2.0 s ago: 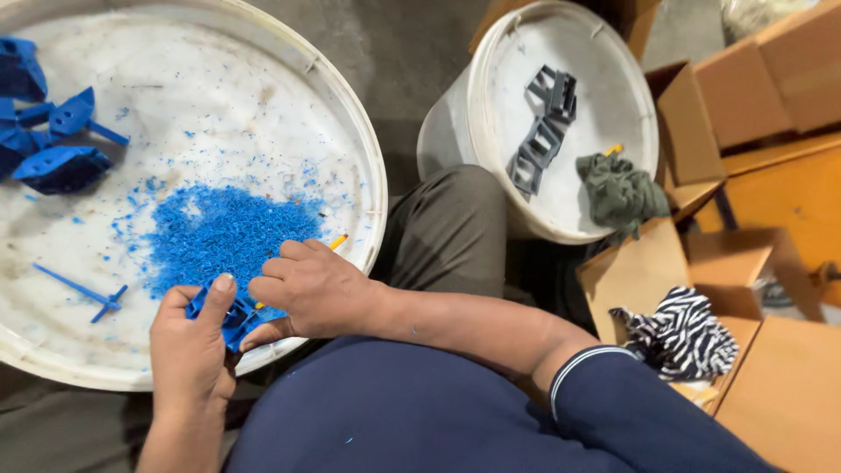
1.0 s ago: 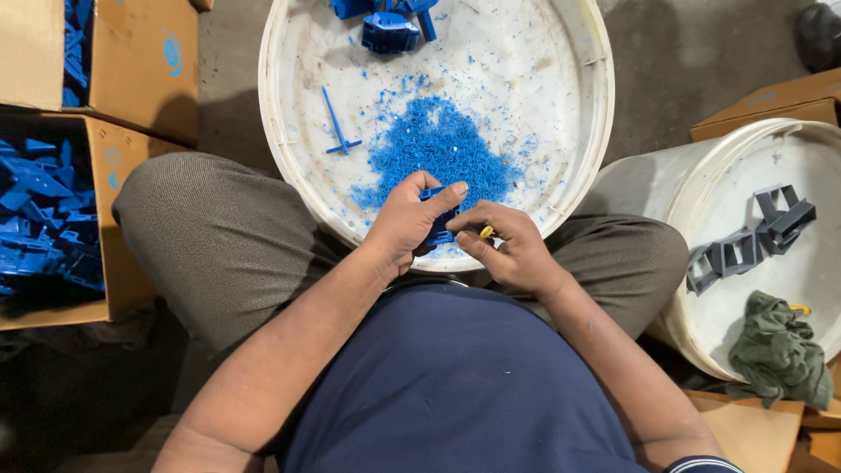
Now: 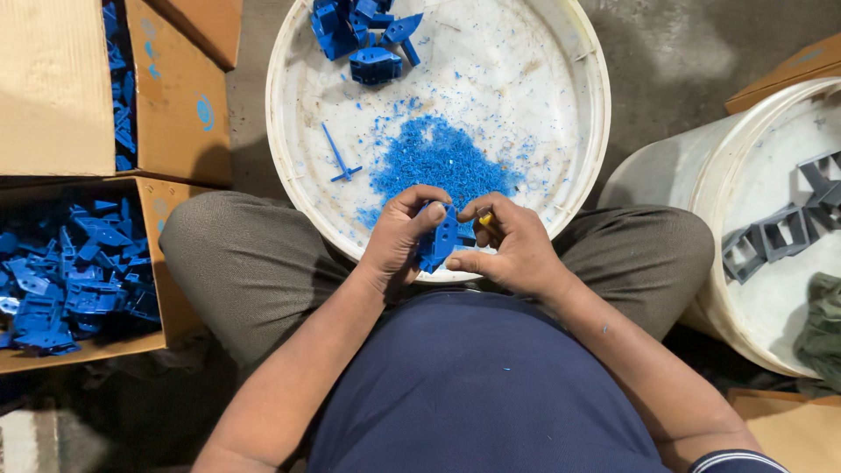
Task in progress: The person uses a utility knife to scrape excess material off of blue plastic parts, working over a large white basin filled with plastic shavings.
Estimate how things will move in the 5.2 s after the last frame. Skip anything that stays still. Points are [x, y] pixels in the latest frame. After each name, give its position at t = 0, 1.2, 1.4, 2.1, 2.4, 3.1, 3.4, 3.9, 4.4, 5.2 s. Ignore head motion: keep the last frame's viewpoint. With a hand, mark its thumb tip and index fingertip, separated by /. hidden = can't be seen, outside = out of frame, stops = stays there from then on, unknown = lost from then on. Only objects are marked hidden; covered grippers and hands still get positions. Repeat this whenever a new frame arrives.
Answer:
blue plastic part: [440, 238] [425, 213] [398, 216] [416, 222] [408, 221] [412, 217] [411, 218] [409, 217] [414, 212] [413, 219]
yellow utility knife: [485, 221] [468, 241] [468, 240] [452, 254] [461, 248] [450, 234] [450, 242] [442, 246] [455, 250] [451, 249]
left hand: [441, 209]/[443, 202] [398, 190]/[407, 197] [379, 195]/[379, 197] [400, 195]/[393, 209] [392, 195]/[386, 208] [394, 190]/[388, 208] [393, 191]/[387, 209] [391, 192]/[386, 210] [403, 189]/[397, 175] [404, 193]/[397, 204]
right hand: [450, 264]/[466, 219] [455, 211]/[447, 191] [461, 245]/[437, 232] [463, 266]/[440, 243] [466, 263]/[445, 230] [469, 258]/[455, 232] [466, 261]/[449, 235] [465, 269]/[443, 240] [462, 272]/[449, 227] [464, 268]/[443, 234]

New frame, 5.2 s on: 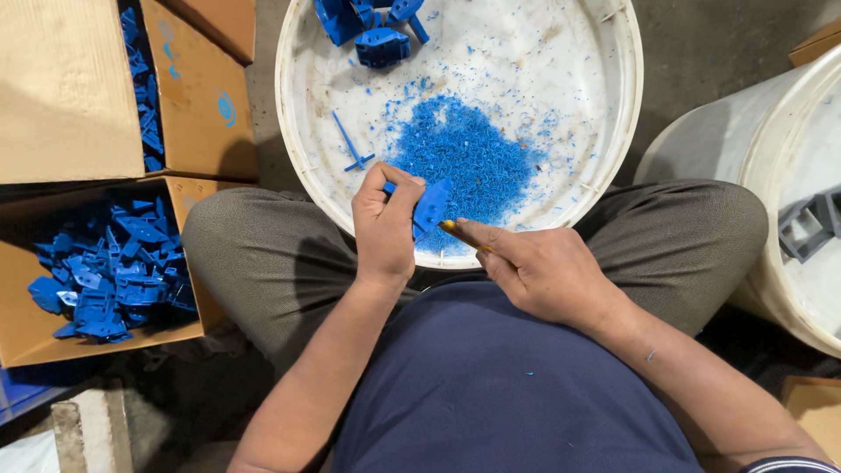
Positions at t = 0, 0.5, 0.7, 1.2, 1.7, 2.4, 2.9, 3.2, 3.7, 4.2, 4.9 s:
blue plastic part: [428, 208] [426, 208] [427, 209] [429, 212] [428, 218] [427, 205] [434, 206] [434, 204] [436, 199] [450, 230] [445, 225]
yellow utility knife: [469, 238] [462, 250] [480, 238] [485, 253] [483, 254] [465, 230] [460, 235] [473, 215] [510, 195] [504, 182] [477, 240]
left hand: [417, 180]/[410, 192] [413, 184]/[407, 194] [414, 183]/[405, 194] [415, 184]/[409, 196] [417, 190]/[407, 202] [412, 182]/[405, 196] [416, 177]/[410, 193] [415, 177]/[409, 193] [410, 174]/[413, 182] [475, 238]/[453, 194] [467, 266]/[465, 213]
right hand: [483, 259]/[460, 222] [479, 270]/[455, 234] [487, 258]/[464, 220] [488, 271]/[457, 233] [490, 273]/[455, 235] [494, 255]/[469, 225] [493, 257]/[463, 232] [502, 239]/[480, 213] [491, 224]/[487, 213] [507, 208]/[491, 190] [484, 251]/[483, 231]

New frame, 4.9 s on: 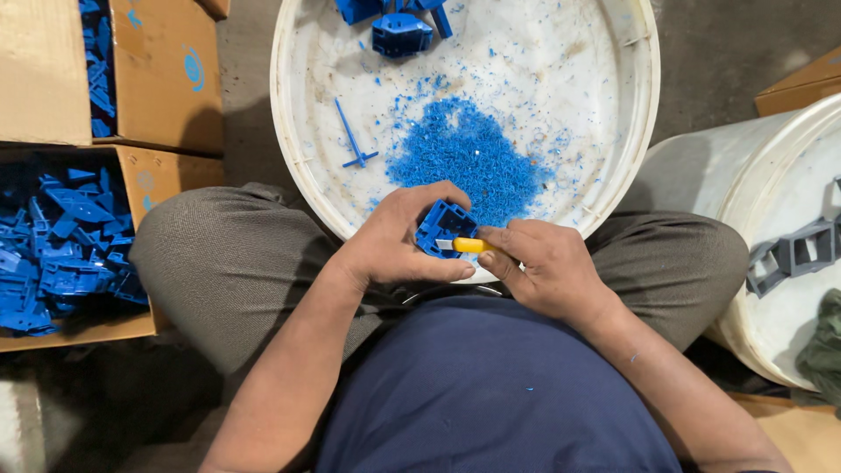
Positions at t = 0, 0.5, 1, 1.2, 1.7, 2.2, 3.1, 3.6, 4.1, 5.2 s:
yellow utility knife: [474, 246] [472, 248] [473, 234] [473, 239] [477, 226] [488, 235] [484, 239] [483, 228] [491, 235] [484, 231]
left hand: [467, 274]/[466, 218] [468, 273]/[466, 220] [484, 256]/[465, 211] [485, 260]/[466, 215] [503, 243]/[466, 204] [491, 252]/[468, 207] [490, 257]/[471, 210] [490, 243]/[465, 204] [472, 244]/[466, 201] [496, 247]/[467, 209]
right hand: [481, 258]/[480, 237] [478, 259]/[479, 240] [486, 250]/[483, 223] [486, 253]/[481, 230] [492, 247]/[486, 221] [493, 249]/[493, 234] [495, 250]/[495, 232] [493, 240]/[489, 228] [496, 239]/[496, 235] [501, 242]/[486, 211]

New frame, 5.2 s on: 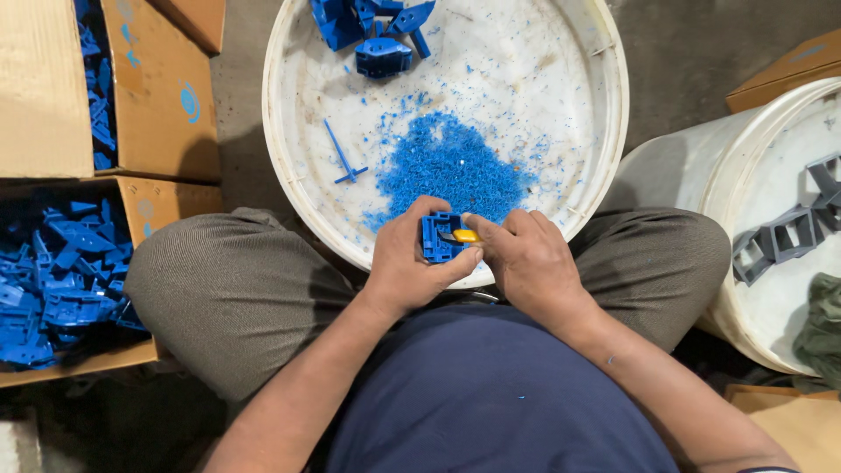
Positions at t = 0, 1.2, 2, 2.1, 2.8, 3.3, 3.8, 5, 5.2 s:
right hand: [485, 246]/[468, 217] [478, 242]/[476, 239] [483, 244]/[479, 227] [482, 249]/[475, 229] [485, 234]/[478, 226] [486, 248]/[480, 227] [484, 249]/[477, 225] [483, 250]/[478, 226] [475, 245]/[476, 233]

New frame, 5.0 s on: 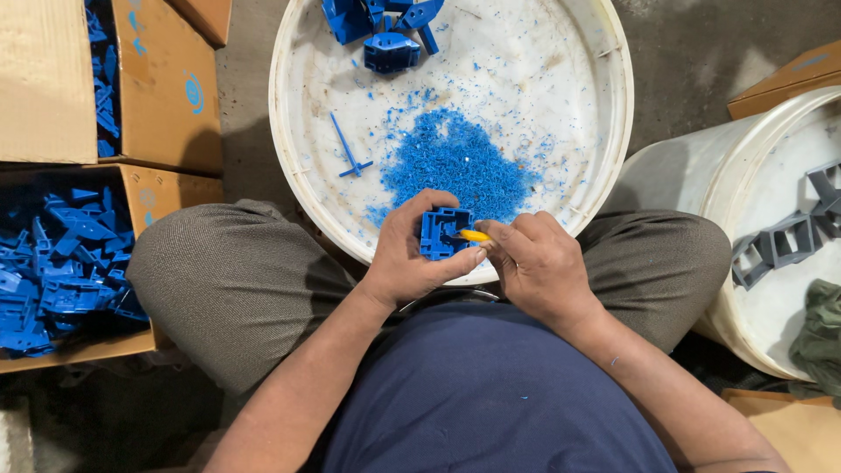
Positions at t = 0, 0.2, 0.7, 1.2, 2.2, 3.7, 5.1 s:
blue plastic part: [445, 234] [445, 237] [442, 242] [444, 238] [439, 232] [423, 242] [464, 245]
yellow utility knife: [476, 236] [475, 238] [469, 250] [466, 249] [475, 240] [537, 196] [555, 196]
left hand: [482, 257]/[462, 214] [475, 256]/[459, 212] [461, 267]/[461, 224] [461, 269]/[463, 224] [472, 266]/[462, 219] [453, 251]/[429, 205] [488, 265]/[465, 215]
right hand: [486, 247]/[481, 224] [478, 242]/[479, 230] [471, 255]/[467, 241] [475, 258]/[476, 236] [481, 245]/[478, 234] [548, 199]/[518, 208] [542, 209]/[528, 204]

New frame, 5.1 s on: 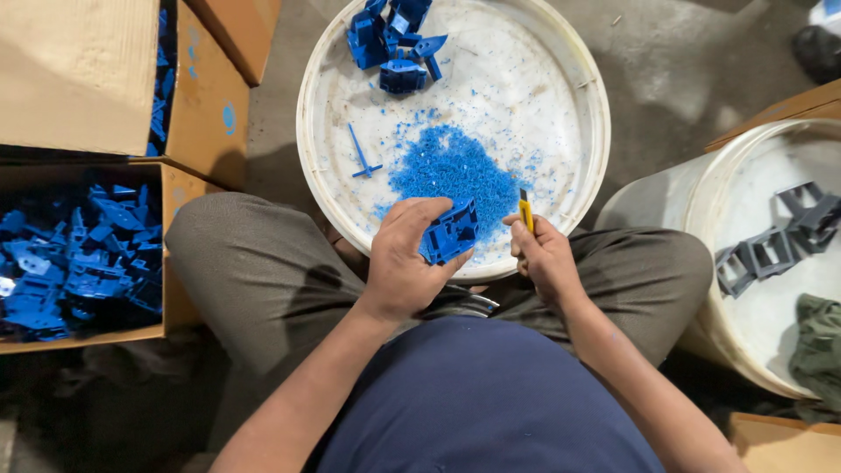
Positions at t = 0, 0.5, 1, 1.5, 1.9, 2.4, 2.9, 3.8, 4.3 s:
blue plastic part: [449, 231] [477, 226] [450, 226] [438, 227] [434, 225] [439, 227] [449, 242] [452, 244] [448, 237]
yellow utility knife: [527, 215] [499, 226] [490, 233] [482, 238] [477, 245] [489, 240] [488, 245] [490, 249] [486, 254]
left hand: [469, 251]/[450, 204] [463, 240]/[468, 211] [452, 203]/[454, 194] [436, 194]/[442, 200] [442, 194]/[438, 199] [427, 189]/[433, 196] [429, 195]/[440, 212] [437, 197]/[444, 214] [430, 190]/[440, 207]
right hand: [517, 225]/[506, 223] [471, 241]/[474, 206] [487, 229]/[475, 224] [485, 240]/[477, 239] [479, 245]/[473, 250] [481, 242]/[480, 229] [457, 255]/[489, 249] [457, 256]/[497, 258] [456, 257]/[491, 262]

